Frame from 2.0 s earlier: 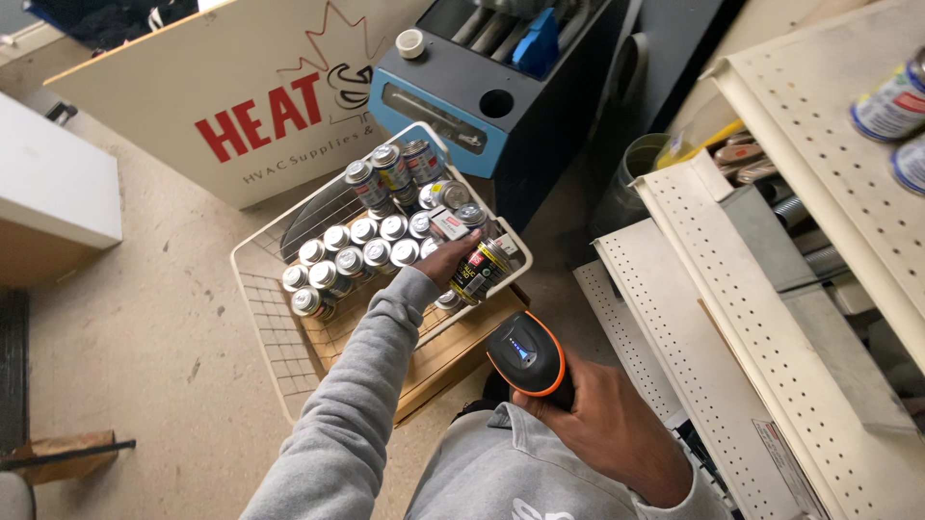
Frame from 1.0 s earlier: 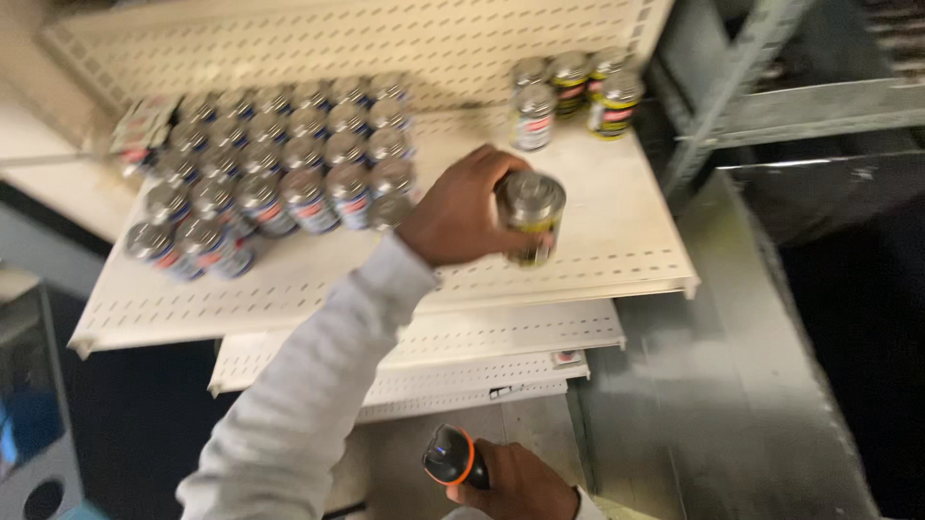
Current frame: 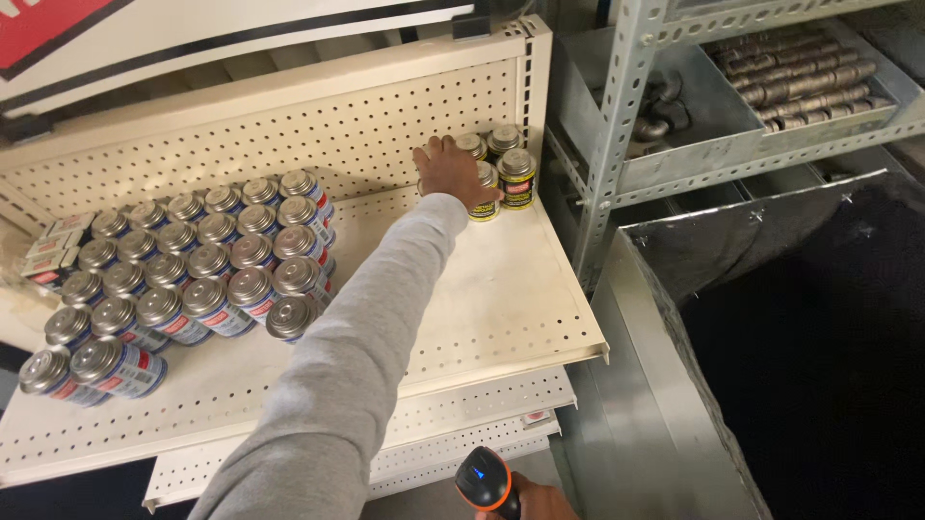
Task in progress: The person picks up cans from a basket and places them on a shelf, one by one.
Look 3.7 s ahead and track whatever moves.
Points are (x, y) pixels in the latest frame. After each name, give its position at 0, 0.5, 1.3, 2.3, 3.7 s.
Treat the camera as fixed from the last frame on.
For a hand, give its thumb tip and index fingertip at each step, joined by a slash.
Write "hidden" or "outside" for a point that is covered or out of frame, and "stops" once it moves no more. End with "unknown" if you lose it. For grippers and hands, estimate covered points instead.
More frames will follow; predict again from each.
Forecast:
black and orange barcode scanner: (487, 481) outside outside outside outside
left hand: (504, 197)/(461, 170) (466, 332)/(457, 306) outside outside outside
right hand: (477, 514)/(488, 489) outside outside outside outside

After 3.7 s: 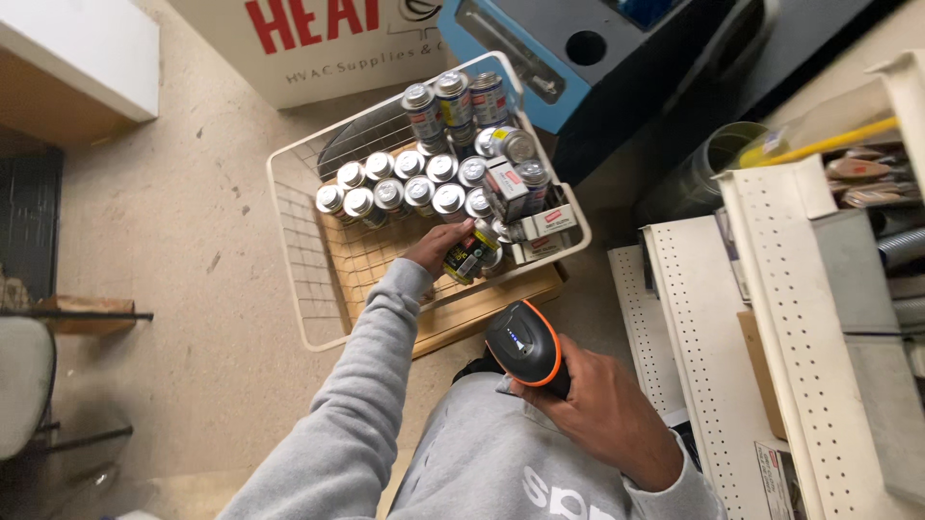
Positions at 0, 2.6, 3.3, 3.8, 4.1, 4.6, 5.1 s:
black and orange barcode scanner: (528, 348) hidden (682, 454) (597, 387) (570, 375) (554, 369) (510, 341)
yellow and black labelled can: (471, 254) outside stops
left hand: (473, 231)/(479, 232) outside (682, 408)/(671, 390) (393, 252)/(382, 253) (362, 222)/(344, 195) (372, 222)/(343, 201) (344, 209)/(354, 211)

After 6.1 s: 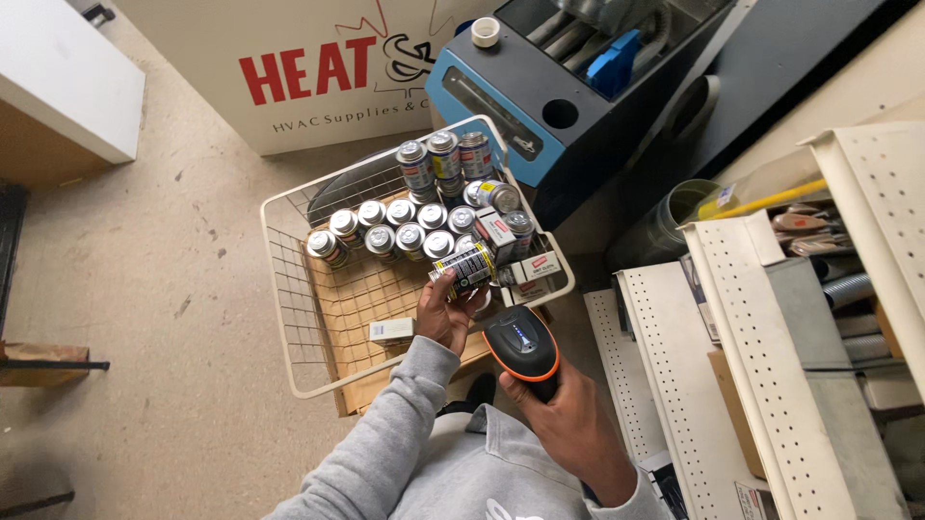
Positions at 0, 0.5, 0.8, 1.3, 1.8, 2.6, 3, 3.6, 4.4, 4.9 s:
black and orange barcode scanner: (523, 348) (574, 373) (648, 417) outside outside outside outside (640, 454) (574, 404) (540, 379)
yellow and black labelled can: (465, 269) (509, 281) (603, 291) outside outside outside outside stops
yellow and black labelled can: (383, 243) (383, 243) (383, 243) (383, 243) (383, 243) (383, 243) (383, 243) (383, 243) (373, 237) (361, 244)
left hand: (451, 270)/(449, 272) (494, 285)/(490, 279) (587, 300)/(576, 270) outside outside outside outside (563, 391)/(564, 387) (382, 243)/(354, 219) (375, 245)/(353, 240)
right hand: (501, 376)/(518, 349) (551, 403)/(568, 380) (630, 442)/(653, 411) outside outside outside outside (624, 476)/(635, 493) (555, 421)/(569, 445) (521, 397)/(537, 414)

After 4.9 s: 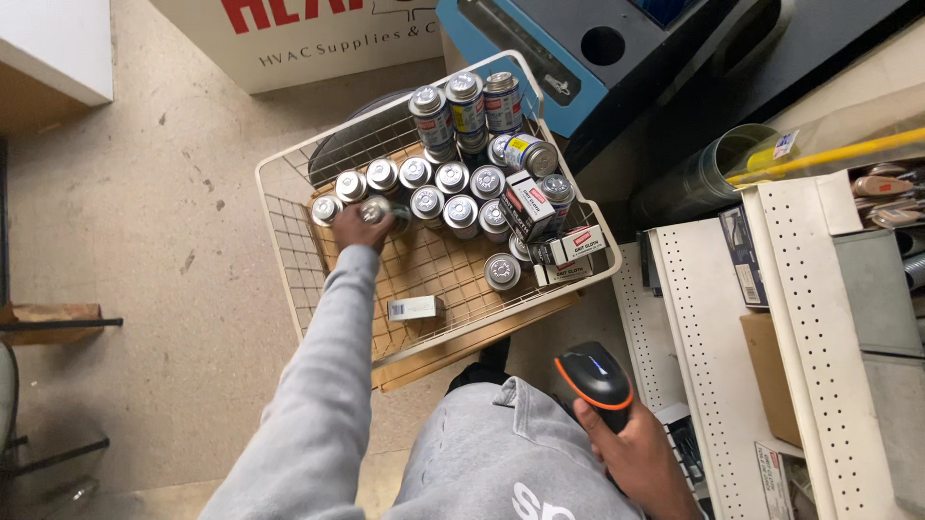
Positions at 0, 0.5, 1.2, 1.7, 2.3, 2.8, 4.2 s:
black and orange barcode scanner: (596, 380) (553, 334) (659, 362) (741, 408) outside outside (742, 487)
yellow and black labelled can: (383, 217) (458, 222) (623, 255) (786, 309) hidden outside hidden
left hand: (399, 215)/(373, 209) (441, 246)/(425, 216) (566, 263)/(551, 216) (665, 292)/(662, 231) outside outside (709, 451)/(697, 438)
right hand: (578, 402)/(591, 415) (537, 371)/(552, 359) (636, 399)/(641, 379) (716, 444)/(731, 432) outside outside (722, 511)/outside

